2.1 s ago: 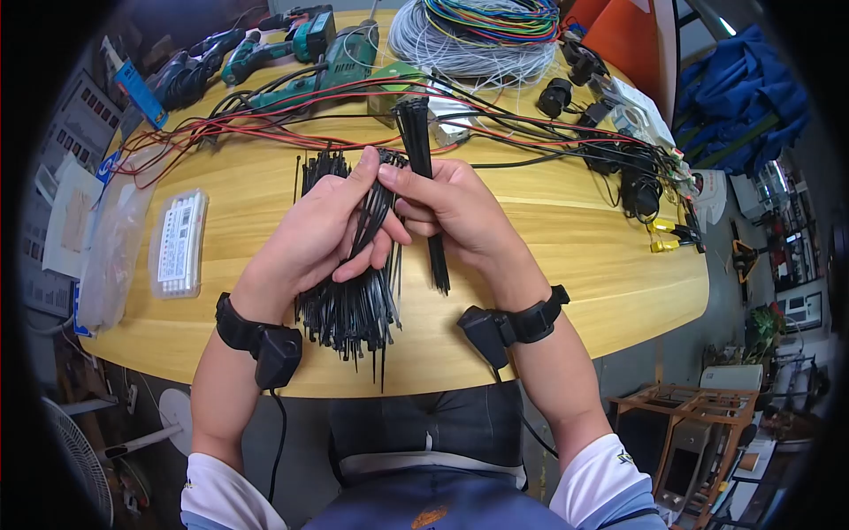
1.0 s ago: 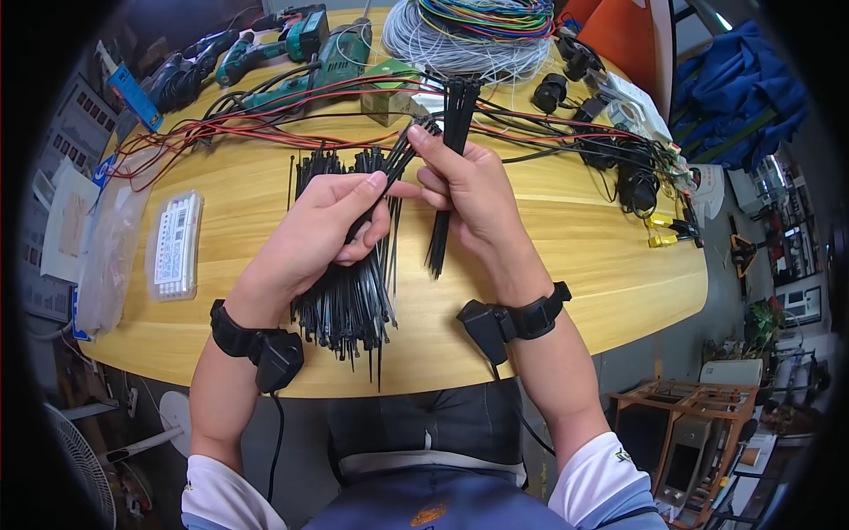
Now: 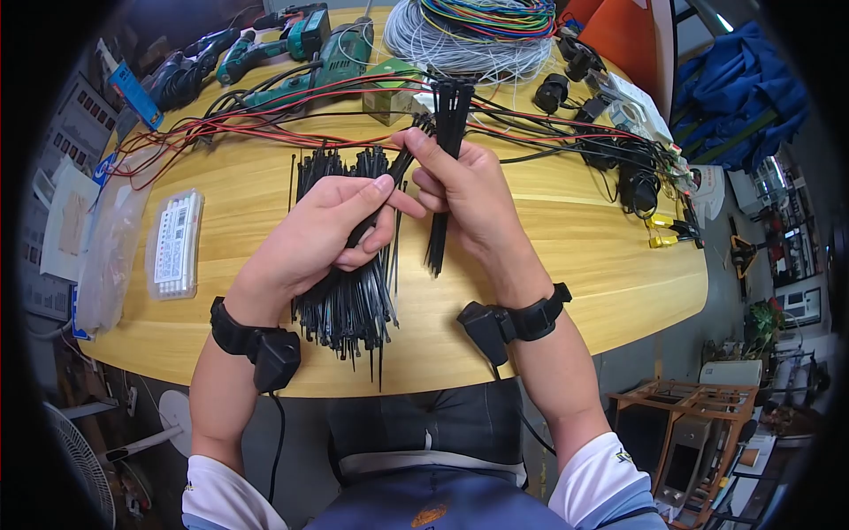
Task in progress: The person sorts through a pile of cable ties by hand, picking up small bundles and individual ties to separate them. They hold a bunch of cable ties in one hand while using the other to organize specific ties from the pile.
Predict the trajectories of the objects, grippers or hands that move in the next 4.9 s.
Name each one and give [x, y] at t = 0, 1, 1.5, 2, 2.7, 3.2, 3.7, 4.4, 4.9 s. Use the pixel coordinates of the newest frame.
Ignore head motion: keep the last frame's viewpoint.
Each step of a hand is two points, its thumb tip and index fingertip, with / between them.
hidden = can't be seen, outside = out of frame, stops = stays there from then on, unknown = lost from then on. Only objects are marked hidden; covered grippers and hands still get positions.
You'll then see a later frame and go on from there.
thick bundle of black cable ties: [444, 175] [430, 182] [423, 188] [420, 185] [416, 184] [414, 185] [413, 185] [436, 179] [481, 176]
small bunch of black cable ties: [377, 201] [396, 177] [399, 186] [398, 184] [401, 188] [401, 198] [401, 198] hidden hidden
left hand: [388, 176]/[417, 215] [387, 176]/[393, 216] [397, 182]/[405, 221] [393, 183]/[405, 219] [395, 187]/[410, 218] [402, 191]/[408, 229] [403, 192]/[408, 230] [407, 191]/[412, 237] [324, 227]/[295, 231]
right hand: [412, 134]/[395, 148] [416, 123]/[395, 152] [430, 118]/[387, 154] [426, 119]/[382, 149] [436, 122]/[386, 143] [435, 129]/[400, 156] [433, 129]/[400, 158] [466, 119]/[441, 145] [525, 104]/[495, 135]

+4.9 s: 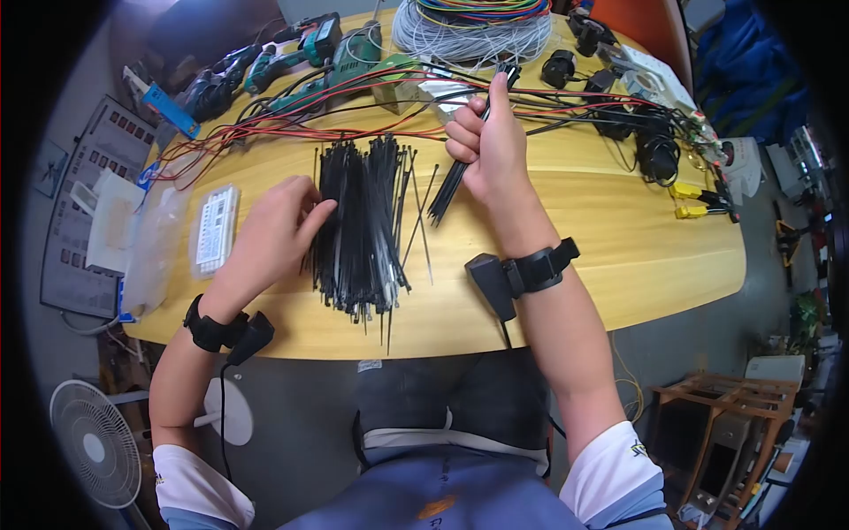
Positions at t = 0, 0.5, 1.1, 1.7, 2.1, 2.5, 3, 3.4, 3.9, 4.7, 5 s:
thick bundle of black cable ties: [472, 146] [462, 150] [461, 150] [460, 151] [455, 154] [424, 165] [439, 147] [434, 151] [451, 135] [417, 151] [410, 158]
small bunch of black cable ties: hidden hidden [296, 221] [275, 212] [258, 153] [319, 76] [328, 123] [320, 147] [307, 142] [297, 163] [292, 162]
left hand: [331, 201]/[309, 207] [353, 209]/[316, 219] [307, 203]/[296, 223] [283, 185]/[277, 210] [262, 122]/[267, 147] [300, 53]/[323, 64] [367, 112]/[376, 107] [360, 135]/[368, 126] [335, 127]/[345, 117] [350, 150]/[358, 140] [339, 145]/[349, 132]

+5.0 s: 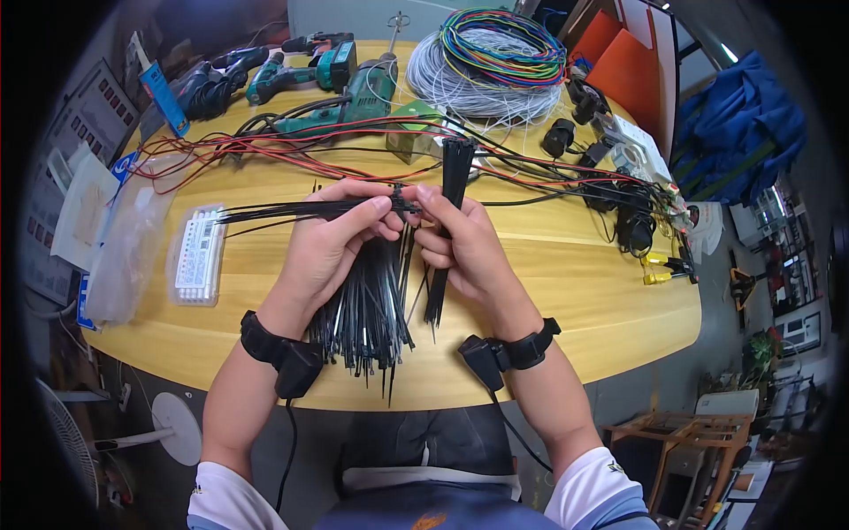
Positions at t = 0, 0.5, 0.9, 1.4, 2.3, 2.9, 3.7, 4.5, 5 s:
thick bundle of black cable ties: [446, 229] [447, 226] [447, 227] [448, 226] [449, 229] [455, 231] [501, 214] [469, 224] [456, 226]
small bunch of black cable ties: [321, 209] [318, 210] [323, 210] [324, 210] [327, 215] [339, 220] [398, 237] [409, 192] [420, 215]
left hand: [378, 203]/[388, 190] [380, 202]/[389, 188] [373, 207]/[390, 193] [376, 209]/[392, 193] [388, 216]/[402, 200] [399, 227]/[410, 194] [397, 227]/[390, 272] [392, 206]/[388, 249] [413, 223]/[407, 265]
right hand: [427, 190]/[407, 198] [414, 202]/[407, 198] [411, 211]/[396, 197] [408, 218]/[400, 208] [413, 209]/[399, 207] [424, 205]/[427, 213] [471, 187]/[481, 192] [442, 178]/[428, 193] [432, 180]/[412, 197]

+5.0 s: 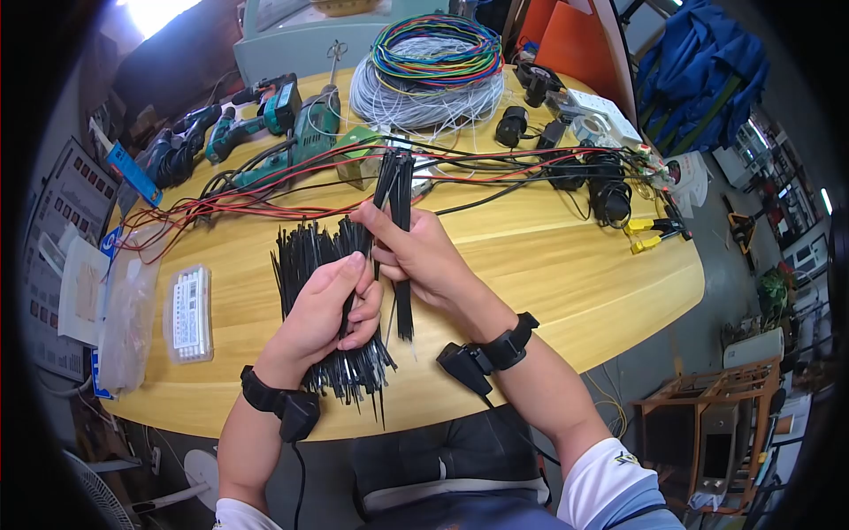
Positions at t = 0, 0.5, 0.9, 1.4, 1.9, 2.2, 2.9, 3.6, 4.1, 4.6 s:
thick bundle of black cable ties: [402, 244] [401, 247] [428, 223] [433, 221] [432, 219] [436, 213] [439, 214] [433, 217] [431, 216] [405, 238]
small bunch of black cable ties: [363, 241] [357, 238] [368, 234] [371, 234] [372, 237] [370, 234] [373, 237] [376, 241] [378, 241] [357, 281]
left hand: [357, 251]/[360, 292] [344, 244]/[356, 285] [356, 253]/[364, 292] [361, 255]/[375, 289] [366, 260]/[389, 280] [364, 257]/[393, 265] [366, 258]/[393, 257] [373, 264]/[395, 264] [373, 264]/[400, 270] [359, 254]/[396, 273]
right hand: [366, 206]/[356, 225] [376, 197]/[377, 230] [411, 178]/[399, 191] [416, 174]/[413, 187] [408, 181]/[402, 186] [411, 176]/[406, 184] [413, 179]/[415, 183] [404, 180]/[409, 202] [398, 186]/[395, 199] [360, 230]/[374, 248]

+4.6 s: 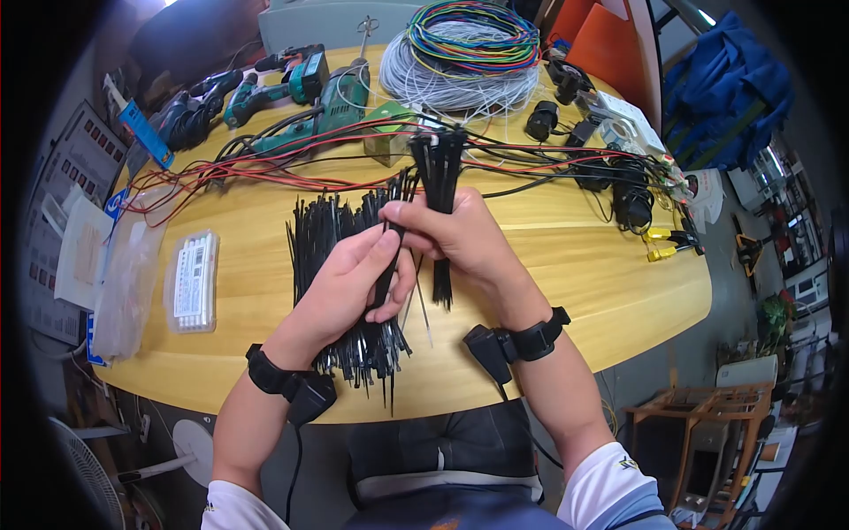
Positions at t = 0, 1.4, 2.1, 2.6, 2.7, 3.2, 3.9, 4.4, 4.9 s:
small bunch of black cable ties: [386, 258] [374, 265] stops
left hand: [391, 231]/[427, 254] [379, 222]/[415, 244] [371, 220]/[402, 242] [380, 224]/[405, 246] [379, 223]/[403, 246] [376, 220]/[406, 243] [376, 221]/[402, 242] [382, 226]/[410, 241] [374, 218]/[406, 244]

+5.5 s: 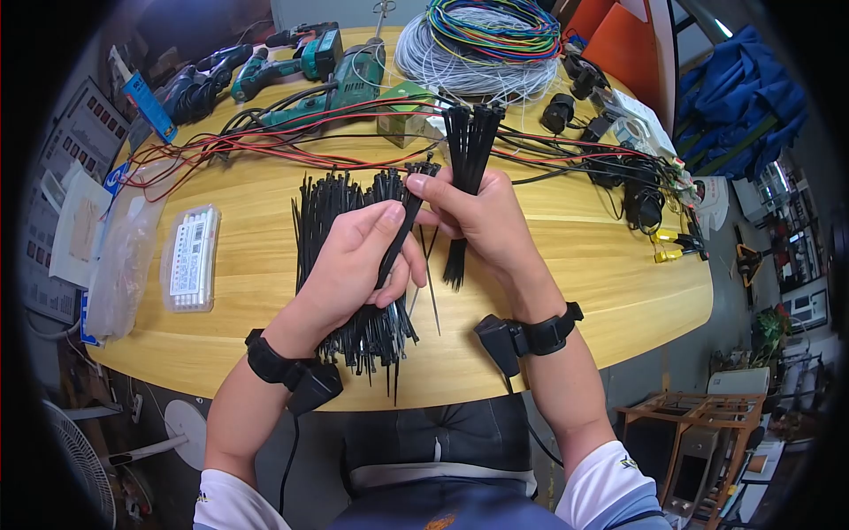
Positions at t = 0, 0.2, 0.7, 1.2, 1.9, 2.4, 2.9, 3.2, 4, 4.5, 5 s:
thick bundle of black cable ties: [463, 196] [463, 195] [453, 201] [490, 184] [443, 198] [444, 200] [487, 191] [488, 199] [482, 200] [484, 202] [474, 215]
small bunch of black cable ties: [391, 250] [392, 251] [384, 252] [417, 219] [413, 203] [418, 223] hidden hidden hidden hidden hidden
left hand: [395, 206]/[429, 224] [392, 199]/[423, 221] [384, 191]/[416, 233] [412, 211]/[443, 244] [408, 210]/[420, 248] [411, 215]/[422, 262] [406, 204]/[416, 238] [346, 219]/[333, 214] [364, 247]/[345, 269] [338, 214]/[328, 234] [342, 214]/[326, 230]
right hand: [414, 177]/[435, 202] [415, 181]/[439, 202] [405, 193]/[419, 217] [461, 145]/[445, 151] [429, 153]/[394, 173] [442, 152]/[425, 192] [501, 128]/[479, 161] [508, 128]/[503, 178] [494, 136]/[487, 173] [482, 139]/[487, 175] [446, 159]/[476, 191]

